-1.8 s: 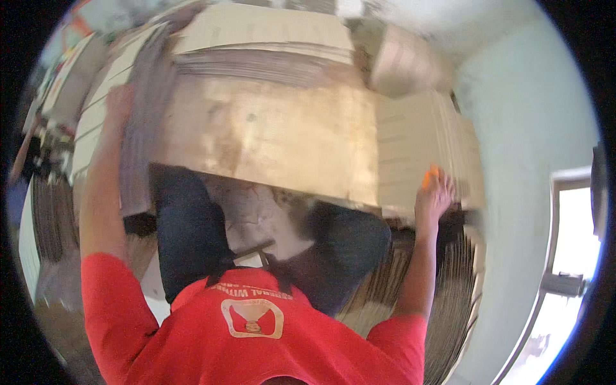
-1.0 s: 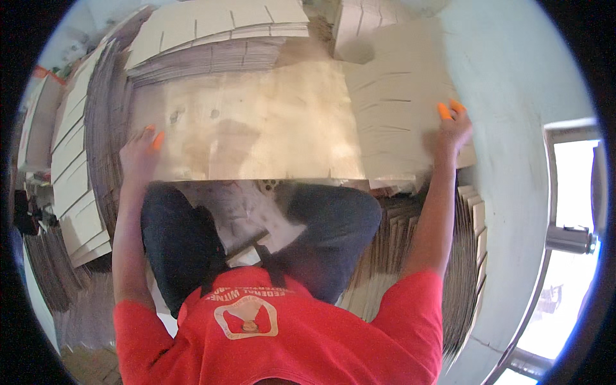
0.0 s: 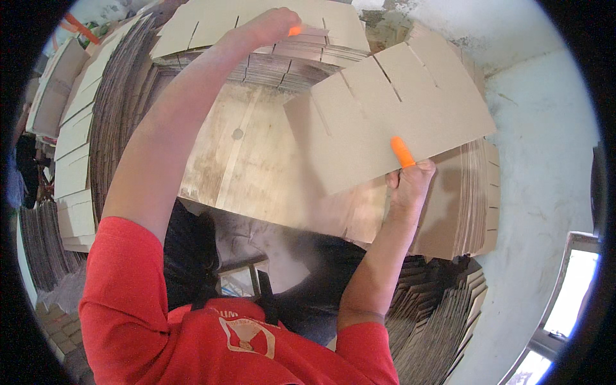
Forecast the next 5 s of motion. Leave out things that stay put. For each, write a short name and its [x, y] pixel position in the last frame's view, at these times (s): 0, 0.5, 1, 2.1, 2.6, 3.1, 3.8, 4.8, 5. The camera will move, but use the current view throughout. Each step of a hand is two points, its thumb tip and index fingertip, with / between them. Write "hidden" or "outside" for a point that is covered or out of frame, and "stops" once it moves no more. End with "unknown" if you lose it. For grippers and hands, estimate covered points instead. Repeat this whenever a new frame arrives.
short slotted cardboard sheet: [390, 111] [403, 106] [420, 102] [404, 104] [401, 103] [403, 102] [415, 96] [409, 98] [408, 98]
long slotted cardboard sheet: [255, 27] [246, 34] [240, 68] [255, 154] [254, 153] [251, 153] [252, 178] hidden hidden
long slotted cardboard sheet: hidden hidden [268, 12] [260, 28] [259, 31] [255, 31] [258, 86] [277, 152] [275, 153]
left hand: [292, 30]/[295, 25] [292, 50]/[303, 41] [282, 108]/[296, 91] [286, 41]/[288, 26] [293, 46]/[300, 35] [287, 33]/[292, 23] [310, 130]/[318, 116] [299, 41]/[312, 32] [304, 54]/[318, 41]
right hand: [403, 148]/[400, 142] [409, 152]/[400, 147] [405, 153]/[401, 138] [381, 166]/[374, 155] [376, 156]/[370, 149] [378, 157]/[369, 143] [379, 159]/[370, 151] [374, 158]/[364, 142] [373, 157]/[362, 142]

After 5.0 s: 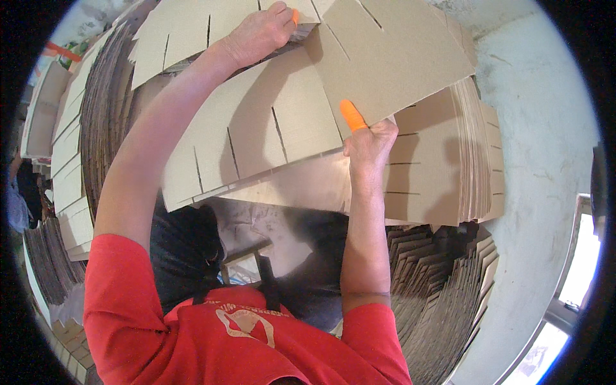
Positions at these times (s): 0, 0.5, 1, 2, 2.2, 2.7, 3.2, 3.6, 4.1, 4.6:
short slotted cardboard sheet: [390, 60] [390, 59] [397, 67] [390, 67] [387, 61] [381, 48] [354, 195] [290, 169] [331, 141] [342, 124]
long slotted cardboard sheet: hidden hidden hidden hidden hidden hidden [269, 205] [205, 205] [210, 199] [238, 185]
long slotted cardboard sheet: [255, 130] [262, 147] hidden hidden hidden hidden [261, 189] [203, 171] [202, 162] [232, 144]
long slotted cardboard sheet: [226, 29] [239, 53] [266, 127] [276, 119] [271, 122] [270, 138] [269, 154] [209, 132] [202, 129] [224, 109]
long slotted cardboard sheet: hidden hidden [242, 17] [227, 18] [231, 20] [256, 83] [259, 122] [205, 109] [186, 111] [208, 84]
left hand: [278, 32]/[291, 17] [298, 76]/[304, 65] [326, 105]/[320, 72] [275, 9]/outside [283, 14]/outside [318, 130]/[342, 93] [204, 177]/[206, 142] [154, 174]/[154, 134] [116, 174]/[94, 165] [98, 130]/[119, 105]
right hand: [361, 125]/[347, 110] [352, 110]/[358, 110] [392, 133]/[387, 107] [375, 102]/[380, 103] [367, 104]/[374, 103] [365, 114]/[422, 81] [394, 81]/[393, 60] [318, 68]/[333, 41] [365, 208]/[364, 193] [388, 191]/[394, 165]

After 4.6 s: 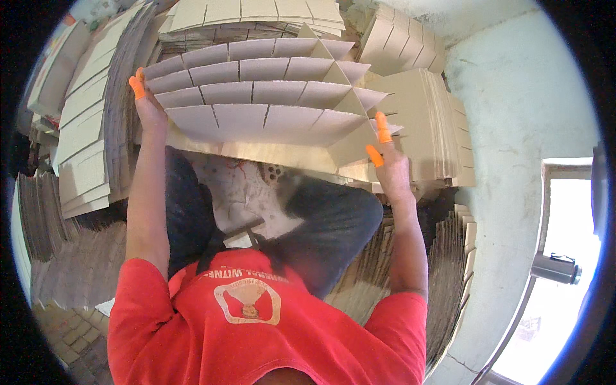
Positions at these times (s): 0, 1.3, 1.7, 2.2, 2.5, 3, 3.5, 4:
short slotted cardboard sheet: [345, 91] [347, 162] stops
long slotted cardboard sheet: [268, 125] [275, 127] [271, 129] [267, 132] [268, 131] [252, 133] stops
long slotted cardboard sheet: [268, 93] [247, 100] stops
long slotted cardboard sheet: [262, 70] [241, 71] [241, 71] [241, 71] [241, 71] [212, 68] [232, 76] [233, 70]
long slotted cardboard sheet: [255, 49] [231, 49] [231, 49] [231, 49] [231, 49] [231, 49] [231, 49] [208, 45]
short slotted cardboard sheet: [402, 120] [393, 74] [372, 73] [360, 76] [344, 79] [350, 81] [342, 81] [334, 72]
left hand: [130, 79]/[147, 67] [265, 119]/[265, 92] [276, 114]/[277, 105] [277, 113]/[279, 107] [283, 113]/[283, 108] [278, 73]/[278, 62] [254, 62]/[253, 56] [254, 35]/[256, 31]
right hand: [377, 151]/[381, 128] [452, 105]/[470, 77] [423, 90]/[438, 56] [412, 92]/[421, 57] [389, 86]/[395, 51] [399, 100]/[410, 65] [391, 105]/[401, 72] [387, 109]/[399, 76]

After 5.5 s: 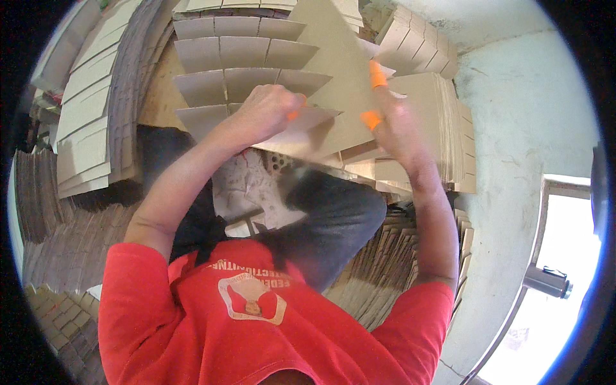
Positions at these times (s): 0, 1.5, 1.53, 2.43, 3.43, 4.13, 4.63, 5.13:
short slotted cardboard sheet: [361, 151] [393, 111] [394, 112] [392, 111] hidden [379, 153] stops
long slotted cardboard sheet: [265, 130] [311, 125] [312, 125] [313, 125] [279, 133] [270, 138] stops
long slotted cardboard sheet: [255, 80] [302, 86] [303, 86] [310, 90] [252, 91] stops
long slotted cardboard sheet: [250, 53] [308, 61] [308, 61] [315, 65] [238, 66] stops
long slotted cardboard sheet: [245, 27] [309, 38] [310, 38] [320, 46] [222, 47] stops
short slotted cardboard sheet: [332, 82] [321, 81] [321, 81] [327, 79] hidden hidden hidden [340, 148]
short slotted cardboard sheet: [409, 120] [409, 120] [409, 120] [410, 126] [392, 79] [346, 70] [325, 76] [304, 78]
left hand: [291, 112]/[292, 108] [319, 113]/[341, 112] [322, 113]/[344, 109] [369, 125]/[381, 114] [261, 120]/[262, 111] [263, 112]/[264, 107] stops
right hand: [370, 118]/[371, 85] [351, 128]/[359, 117] [355, 126]/[365, 115] [433, 152]/[446, 151] [457, 105]/[476, 73] [393, 74]/[404, 39] [363, 77]/[370, 44] [328, 108]/[320, 54]

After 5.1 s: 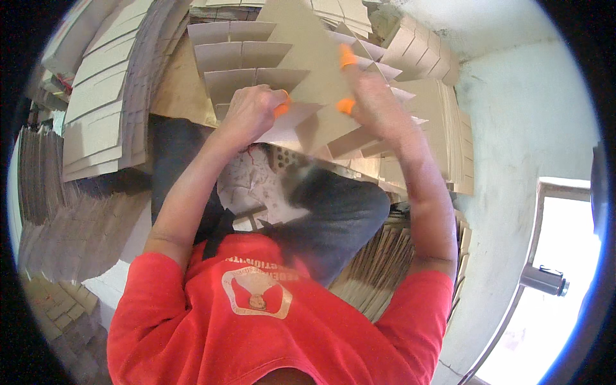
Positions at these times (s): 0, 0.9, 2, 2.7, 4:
short slotted cardboard sheet: [377, 72] [406, 113] [382, 144] [382, 144] [360, 76]
long slotted cardboard sheet: [287, 125] [325, 124] [261, 129] [259, 129] [290, 123]
long slotted cardboard sheet: [265, 78] [333, 90] [233, 88] [233, 88] [289, 81]
long slotted cardboard sheet: [252, 55] [329, 63] [216, 63] [216, 63] [270, 53]
long slotted cardboard sheet: [243, 32] [326, 42] [200, 41] [200, 41] [252, 33]
short slotted cardboard sheet: [351, 142] [373, 103] [344, 150] [344, 150] [322, 74]
short slotted cardboard sheet: [318, 77] [308, 78] hidden [329, 140] [298, 69]
short slotted cardboard sheet: [422, 135] [424, 133] [303, 65] [280, 67] [239, 67]
left hand: [283, 106]/[283, 101] [299, 124]/[324, 84] [245, 117]/[246, 108] [251, 111]/[251, 106] [253, 110]/[254, 100]
right hand: [340, 105]/[337, 55] [443, 154]/[456, 153] [363, 59]/[376, 14] [340, 54]/[340, 8] [281, 116]/[285, 100]

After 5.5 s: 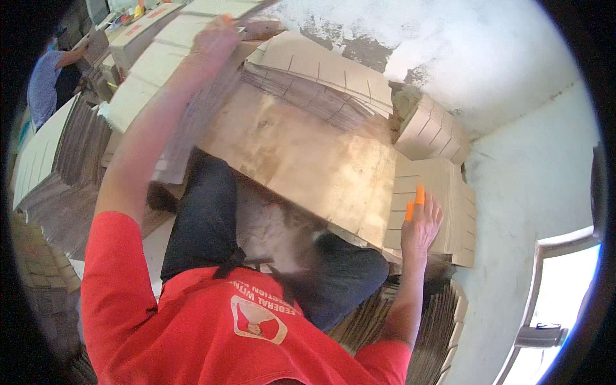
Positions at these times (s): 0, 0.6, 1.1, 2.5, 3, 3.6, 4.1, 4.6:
short slotted cardboard sheet: [416, 202] [418, 204] [422, 202] [401, 144] [395, 145] [413, 143] [420, 143] [409, 142]
long slotted cardboard sheet: [322, 67] [322, 67] [322, 67] [305, 74] [297, 70] [306, 85] [308, 127] [302, 150]
left hand: [224, 43]/[229, 26] [238, 89]/[231, 83] [254, 143]/[250, 134] [334, 93]/[339, 87] [327, 76]/[332, 71] [337, 111]/[352, 103] [333, 165]/[348, 155] [339, 98]/[346, 82]
right hand: [413, 205]/[422, 190] [439, 224]/[454, 217] [448, 219]/[455, 216] [395, 170]/[395, 164] [390, 168]/[394, 166] [400, 166]/[403, 160] [395, 176]/[395, 167] [384, 177]/[384, 169]

